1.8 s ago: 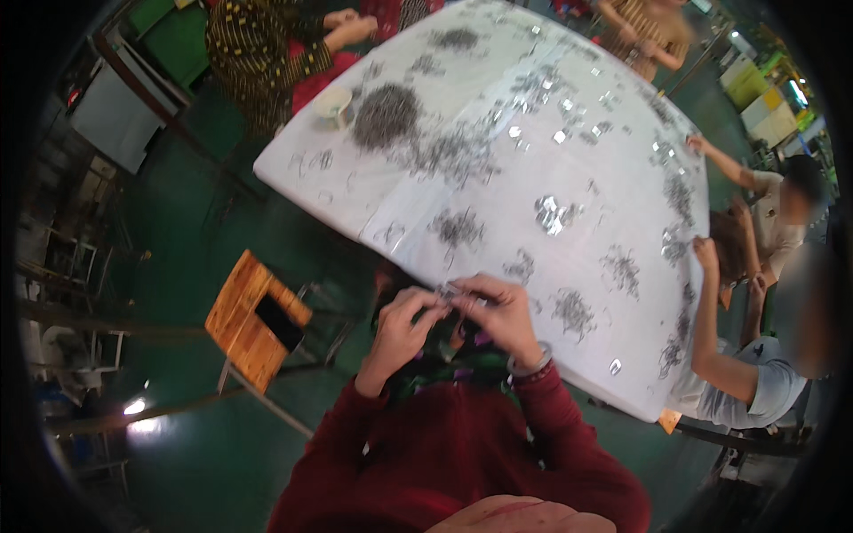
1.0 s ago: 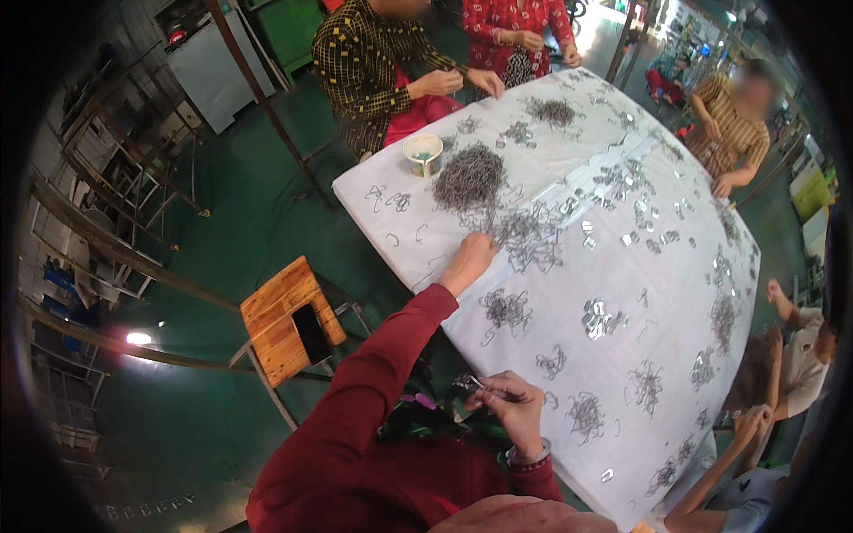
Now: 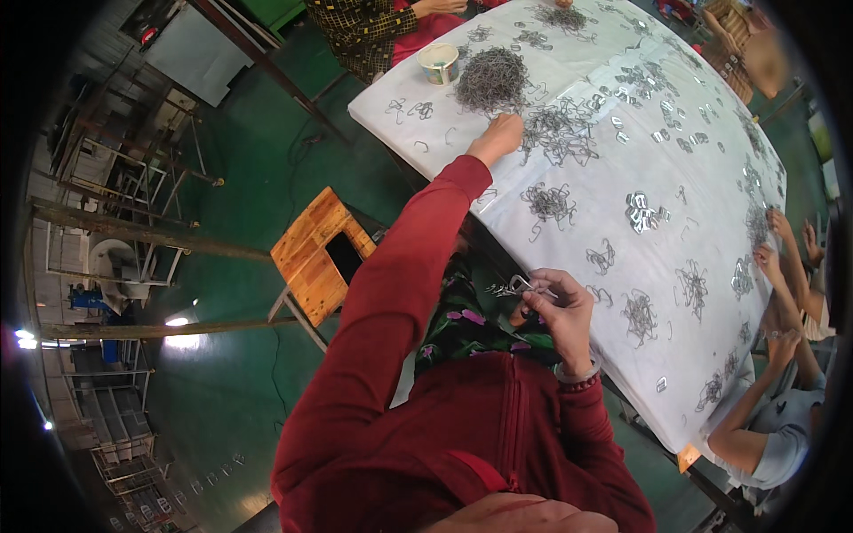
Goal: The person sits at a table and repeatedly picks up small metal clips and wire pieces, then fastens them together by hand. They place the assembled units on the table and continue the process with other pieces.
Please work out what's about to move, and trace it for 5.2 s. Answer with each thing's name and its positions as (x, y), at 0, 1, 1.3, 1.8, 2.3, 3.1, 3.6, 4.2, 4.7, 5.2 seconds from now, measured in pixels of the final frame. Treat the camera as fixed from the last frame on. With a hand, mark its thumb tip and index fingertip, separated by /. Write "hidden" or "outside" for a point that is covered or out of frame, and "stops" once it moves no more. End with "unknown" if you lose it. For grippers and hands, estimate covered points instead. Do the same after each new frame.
chain of metal buckles and wire hooks: (512, 285) (533, 271) (517, 282) (521, 283) (525, 264) (511, 274) (503, 296) (520, 285) (514, 293) (519, 278)
silver metal buckle: hidden hidden (634, 202) (592, 231) (527, 255) hidden hidden hidden hidden hidden
left hand: (520, 129)/(520, 124) (525, 273)/(527, 267) (512, 275)/(514, 274) (515, 281)/(517, 279) (519, 273)/(518, 265) (465, 158)/(462, 157) (504, 144)/(503, 140) (506, 126)/(506, 122) (517, 161)/(519, 155) (511, 280)/(510, 272)
right hand: (527, 295)/(531, 275) (539, 282)/(538, 272) (631, 213)/(630, 208) (594, 231)/(595, 226) (536, 263)/(539, 253) (527, 286)/(529, 277) (519, 299)/(523, 290) (530, 292)/(534, 284) (524, 299)/(528, 290) (522, 289)/(527, 279)

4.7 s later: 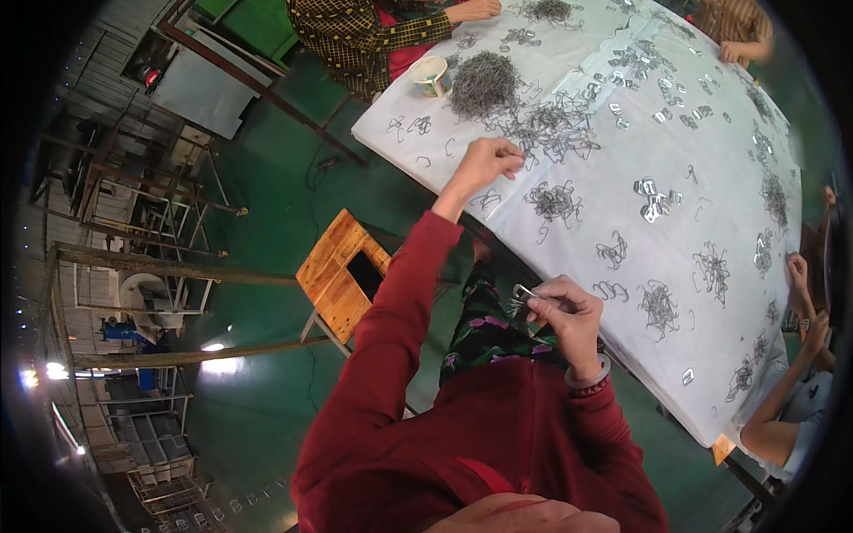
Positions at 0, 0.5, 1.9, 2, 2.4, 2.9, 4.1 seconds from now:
chain of metal buckles and wire hooks: (521, 297) (525, 282) (527, 295) (522, 297) (544, 290) (521, 282) (536, 286)
silver metal buckle: hidden hidden (655, 232) (659, 230) (556, 274) hidden hidden
left hand: (518, 163)/(520, 157) (517, 285)/(515, 276) (522, 290)/(524, 286) (522, 290)/(524, 288) (531, 293)/(533, 287) (510, 263)/(510, 247) (531, 277)/(533, 273)
right hand: (532, 303)/(534, 294) (529, 293)/(533, 282) (650, 238)/(658, 232) (653, 238)/(657, 232) (567, 281)/(568, 267) (543, 287)/(546, 280) (544, 291)/(544, 283)

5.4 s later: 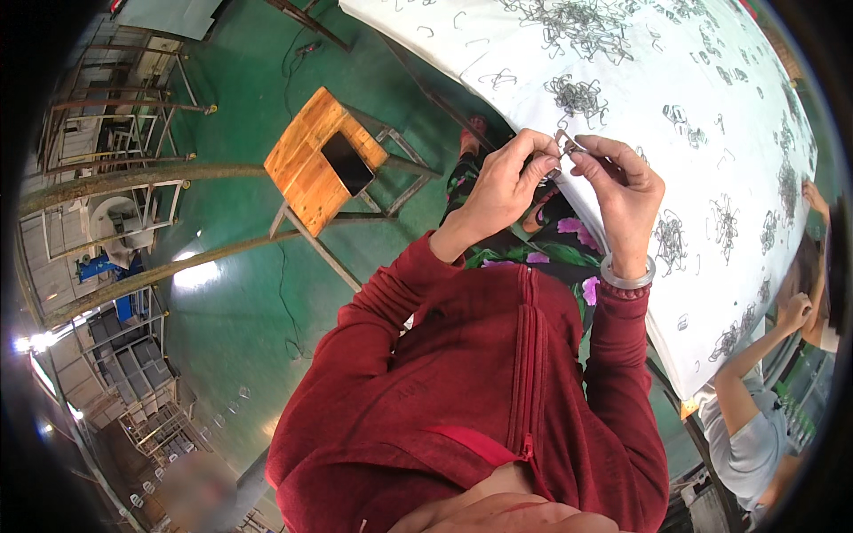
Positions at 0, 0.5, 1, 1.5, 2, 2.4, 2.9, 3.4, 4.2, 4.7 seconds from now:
chain of metal buckles and wire hooks: (558, 157) (546, 168) (557, 175) (549, 173) (527, 163) (487, 125) (248, 182) (174, 333) (197, 478) (208, 453)
left hand: (553, 160)/(550, 151) (536, 104)/(536, 90) (547, 33)/(537, 34) (556, 84)/(554, 82) (532, 139)/(530, 129) (421, 64)/(418, 53) (104, 208)/(97, 188) (85, 341)/(84, 332) unknown
right hand: (579, 157)/(580, 137) (568, 174)/(572, 164) (570, 188)/(575, 177) (569, 175)/(568, 166) (541, 149)/(541, 138) (640, 127)/(636, 109) (537, 137)/(524, 121) (614, 67)/(606, 43) (491, 131)/(484, 123) (493, 136)/(486, 128)

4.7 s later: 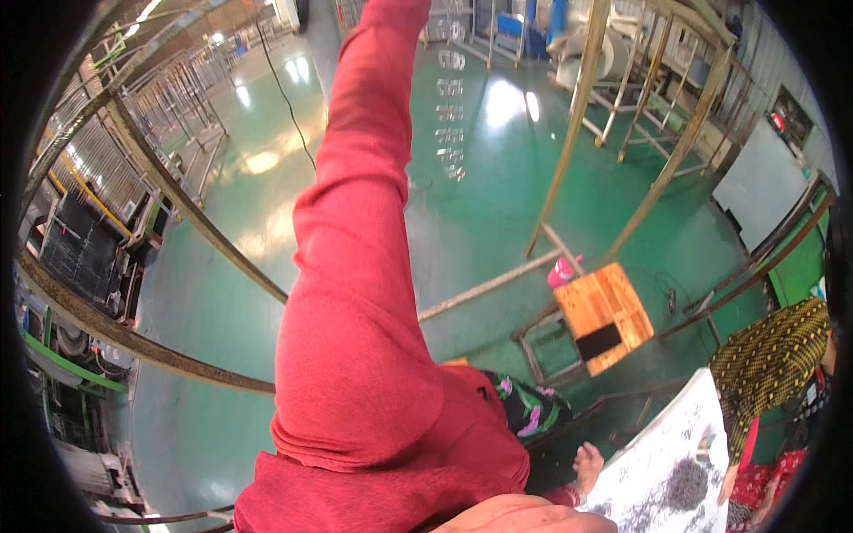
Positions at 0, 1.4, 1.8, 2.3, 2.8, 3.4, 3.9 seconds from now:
left hand: outside (712, 327)/(721, 324) (702, 321)/(709, 322) (695, 314)/(700, 312) (647, 481)/(648, 480) (635, 489)/(633, 489) (642, 485)/(641, 485)
right hand: (580, 449)/(584, 444) outside outside outside outside outside (565, 532)/outside

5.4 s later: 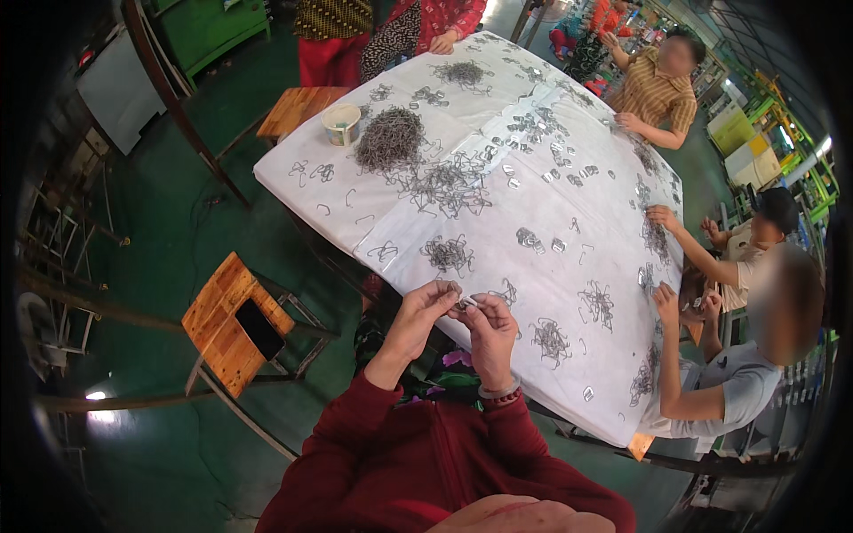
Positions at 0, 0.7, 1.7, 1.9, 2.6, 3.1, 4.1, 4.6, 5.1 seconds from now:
short chain of metal buckles and wire hooks: (461, 304) (451, 303) (465, 314) (462, 317) (444, 313) (458, 318) (470, 304) (452, 323) (457, 311)
silver metal buckle: hidden hidden hidden hidden (552, 251) (459, 308) hidden hidden hidden
left hand: (452, 296)/(459, 293) (446, 297)/(444, 293) (457, 306)/(456, 300) (455, 304)/(458, 297) (438, 310)/(439, 305) (450, 322)/(450, 314) (428, 199)/(424, 198) (418, 206)/(415, 205) (446, 308)/(444, 303)
right hand: (469, 312)/(472, 301) (474, 313)/(475, 291) (473, 317)/(474, 313) (468, 323)/(469, 316) (542, 252)/(546, 252) (469, 316)/(470, 306) (481, 310)/(484, 301) (466, 325)/(467, 316) (460, 318)/(463, 307)

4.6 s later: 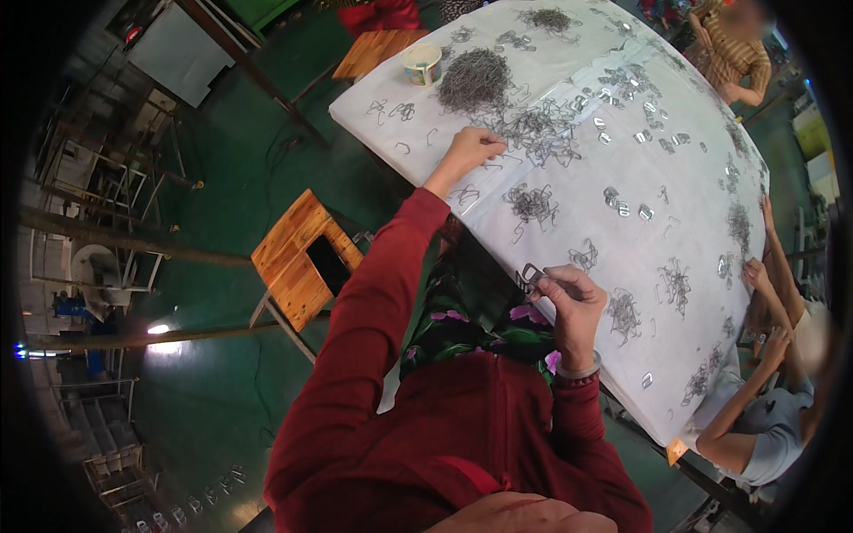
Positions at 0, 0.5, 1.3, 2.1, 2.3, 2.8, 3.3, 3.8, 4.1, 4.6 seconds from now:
short chain of metal buckles and wire hooks: (528, 278) (535, 266) (491, 273) (510, 274) (512, 269) (497, 305) (490, 315) (482, 308) (503, 287) (524, 294)
silver metal buckle: hidden hidden (616, 204) (513, 268) hidden hidden hidden hidden hidden hidden
left hand: (504, 151)/(501, 149) (524, 261)/(523, 255) (482, 266)/(482, 264) (500, 283)/(500, 274) (485, 231)/(486, 219) (494, 168)/(488, 169) (510, 151)/(510, 148) (504, 179)/(504, 175) (500, 243)/(500, 238) (520, 286)/(519, 279)
right hand: (542, 282)/(545, 274) (537, 274)/(542, 262) (611, 208)/(613, 205) (523, 279)/(523, 269) (523, 279)/(524, 268) (511, 310)/(510, 300) (502, 323)/(499, 313) (498, 313)/(495, 302) (513, 296)/(513, 283) (525, 296)/(527, 285)

